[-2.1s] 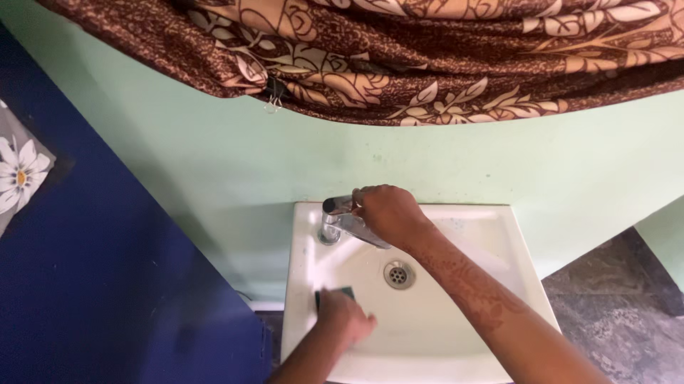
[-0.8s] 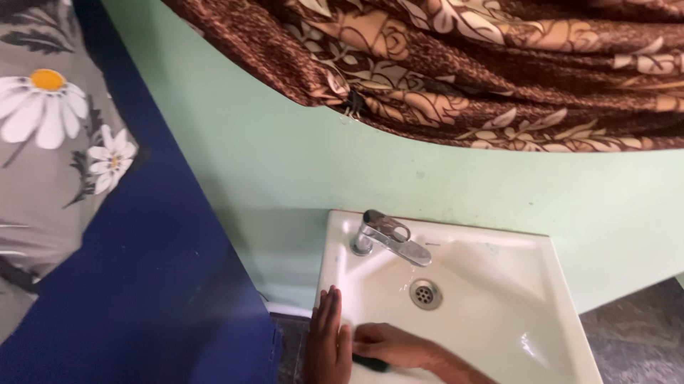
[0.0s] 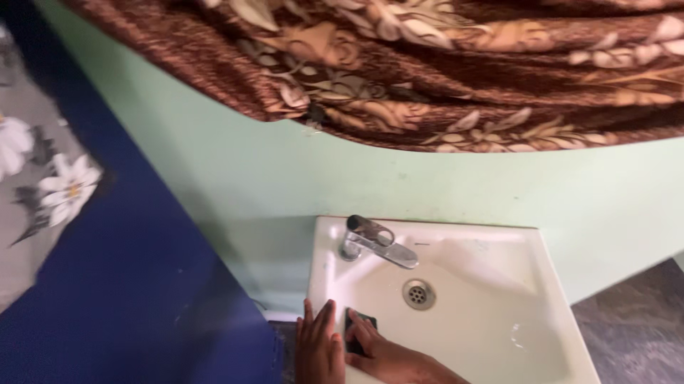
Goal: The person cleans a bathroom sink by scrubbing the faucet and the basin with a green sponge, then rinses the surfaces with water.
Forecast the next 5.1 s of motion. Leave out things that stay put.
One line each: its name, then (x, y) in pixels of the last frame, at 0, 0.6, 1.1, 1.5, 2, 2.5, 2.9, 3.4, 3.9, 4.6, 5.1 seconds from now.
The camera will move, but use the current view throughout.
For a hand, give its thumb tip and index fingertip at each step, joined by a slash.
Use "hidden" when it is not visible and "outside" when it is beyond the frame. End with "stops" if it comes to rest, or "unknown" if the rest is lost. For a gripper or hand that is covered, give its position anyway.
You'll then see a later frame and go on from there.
green scrubbing sponge: (360, 333) (402, 367) (417, 373) (405, 370) (358, 354) (405, 355) (410, 364) (380, 362) (362, 361) (370, 357) (370, 361)
left hand: (337, 333)/(329, 303) (343, 326)/(332, 303) (351, 319)/(338, 293) (351, 317)/(340, 294) (346, 315)/(339, 293) (349, 312)/(340, 291) (348, 311)/(341, 292) (346, 311)/(341, 292) (341, 310)/(339, 292) stops
right hand: (345, 358)/(349, 326) (395, 365)/(385, 351) (407, 364)/(399, 362) outside/(400, 359) (352, 366)/(349, 336) (407, 366)/(406, 353) (419, 378)/(409, 364) (390, 383)/(381, 367) (372, 379)/(357, 358) outside/(352, 381) outside/(371, 350)

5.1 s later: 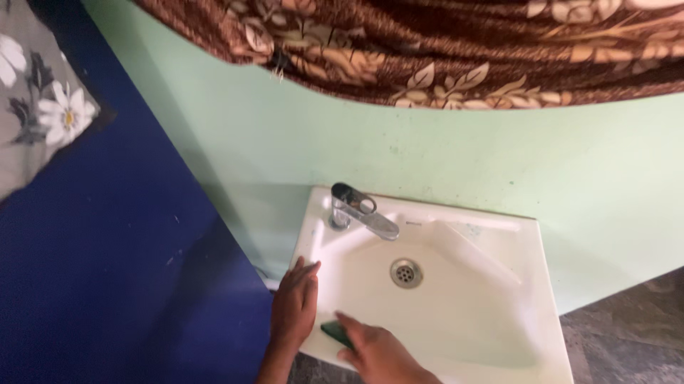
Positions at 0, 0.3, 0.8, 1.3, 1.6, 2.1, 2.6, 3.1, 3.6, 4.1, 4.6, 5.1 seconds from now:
green scrubbing sponge: (338, 334) (390, 295) (372, 213) (377, 224) (385, 230) (374, 231) (381, 219) (377, 229) (387, 230) (404, 230) (349, 204) (334, 197)
right hand: (344, 364)/(341, 325) (405, 304)/(395, 291) (375, 240)/(361, 213) (388, 249)/(364, 219) (396, 257)/(369, 224) (386, 256)/(360, 225) (392, 246)/(367, 217) (373, 252)/(362, 221) (394, 249)/(371, 223) (414, 248)/(391, 224) (348, 230)/(338, 200) (337, 215)/(339, 182)

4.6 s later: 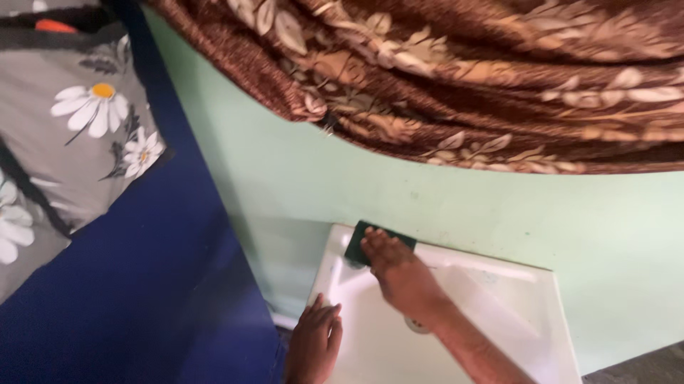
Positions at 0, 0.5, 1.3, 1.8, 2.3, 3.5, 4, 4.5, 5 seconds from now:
green scrubbing sponge: (376, 245) (363, 237) (384, 239) (358, 241) (340, 230) (364, 245) (387, 263) (386, 266) (398, 288)
left hand: (336, 319)/(338, 308) (337, 316)/(339, 305) (341, 317)/(342, 305) (338, 318)/(340, 307) (336, 316)/(338, 304) (332, 324)/(334, 314) (332, 325)/(334, 316) (332, 327)/(333, 316) (351, 322)/(346, 288)
right hand: (374, 271)/(366, 241) (364, 255)/(368, 224) (377, 252)/(393, 223) (369, 251)/(364, 219) (346, 245)/(348, 212) (381, 265)/(372, 228) (377, 282)/(383, 254) (388, 274)/(384, 245) (420, 300)/(394, 276)

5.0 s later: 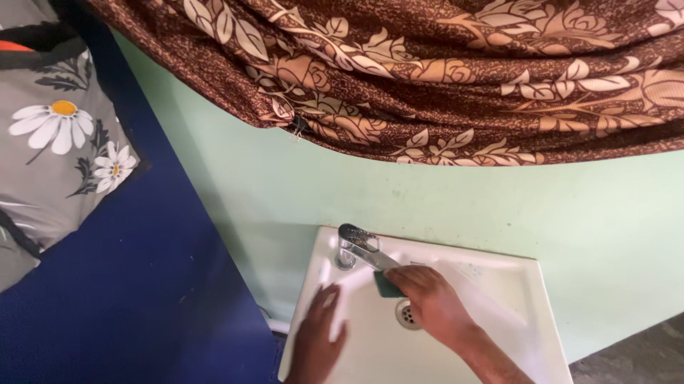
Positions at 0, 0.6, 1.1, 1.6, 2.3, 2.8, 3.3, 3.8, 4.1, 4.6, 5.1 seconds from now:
green scrubbing sponge: (389, 284) (389, 270) (394, 270) (398, 264) (400, 269) (401, 275) (394, 277) (396, 274) (394, 271) (398, 275) (385, 274)
left hand: (345, 321)/(338, 287) (383, 302)/(373, 267) (391, 302)/(375, 265) (408, 290)/(401, 270) (413, 283)/(401, 255) (410, 284)/(403, 256) (404, 287)/(396, 255) (405, 278)/(398, 263) (405, 269)/(389, 268) (404, 277)/(399, 264) (396, 293)/(397, 264)
right hand: (412, 294)/(385, 273) (382, 310)/(381, 271) (401, 300)/(386, 260) (460, 302)/(456, 274) (531, 346)/(550, 327) (528, 339)/(557, 326) (529, 338)/(555, 326) (529, 339)/(555, 326) (528, 335)/(555, 321) stops

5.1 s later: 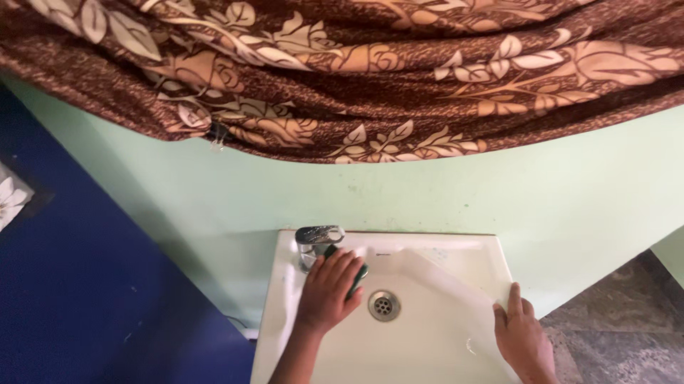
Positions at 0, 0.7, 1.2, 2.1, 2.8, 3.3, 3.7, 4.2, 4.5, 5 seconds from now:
green scrubbing sponge: (347, 270) (371, 315) (380, 323) (291, 256) (309, 260) stops
chrome faucet lever: (320, 235) (320, 235) (320, 235) (312, 234) (313, 247) stops
left hand: (362, 288)/(358, 258) (356, 304)/(356, 303) (378, 352)/(381, 311) (293, 254)/(285, 237) (296, 238)/(324, 240) (322, 276)/(296, 243) (326, 259)/(300, 248) (323, 275)/(316, 246) (325, 266)/(308, 248) (322, 276)/(320, 250)
right hand: (496, 304)/(519, 284) (504, 311)/(526, 289) (503, 307)/(525, 283) (336, 248)/(335, 234) (399, 358)/(396, 347) (392, 359)/(384, 348) (390, 368)/(383, 357) (391, 360)/(386, 353) stops

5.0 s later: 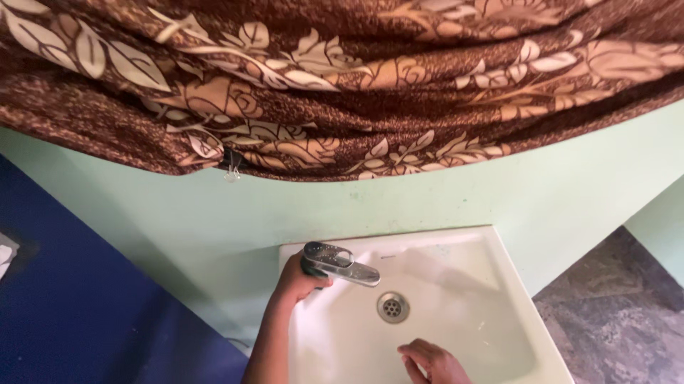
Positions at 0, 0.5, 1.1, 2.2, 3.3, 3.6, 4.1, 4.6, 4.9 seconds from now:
green scrubbing sponge: (311, 269) (310, 270) (312, 271) (305, 270) (313, 274) (311, 271) (312, 278) (282, 255) (336, 263)
left hand: (332, 283)/(326, 257) (334, 268)/(318, 257) (333, 265)/(318, 255) (329, 278)/(314, 256) (330, 289)/(328, 265) (332, 265)/(315, 259) (331, 271)/(314, 263) (309, 277)/(305, 247) (352, 297)/(342, 231)
right hand: (408, 358)/(404, 353) (413, 360)/(407, 355) (413, 361)/(408, 356) (404, 370)/(399, 365) (409, 370)/(404, 365) (412, 370)/(405, 363) (412, 367)/(406, 362) (413, 359)/(407, 348) (408, 358)/(401, 336)

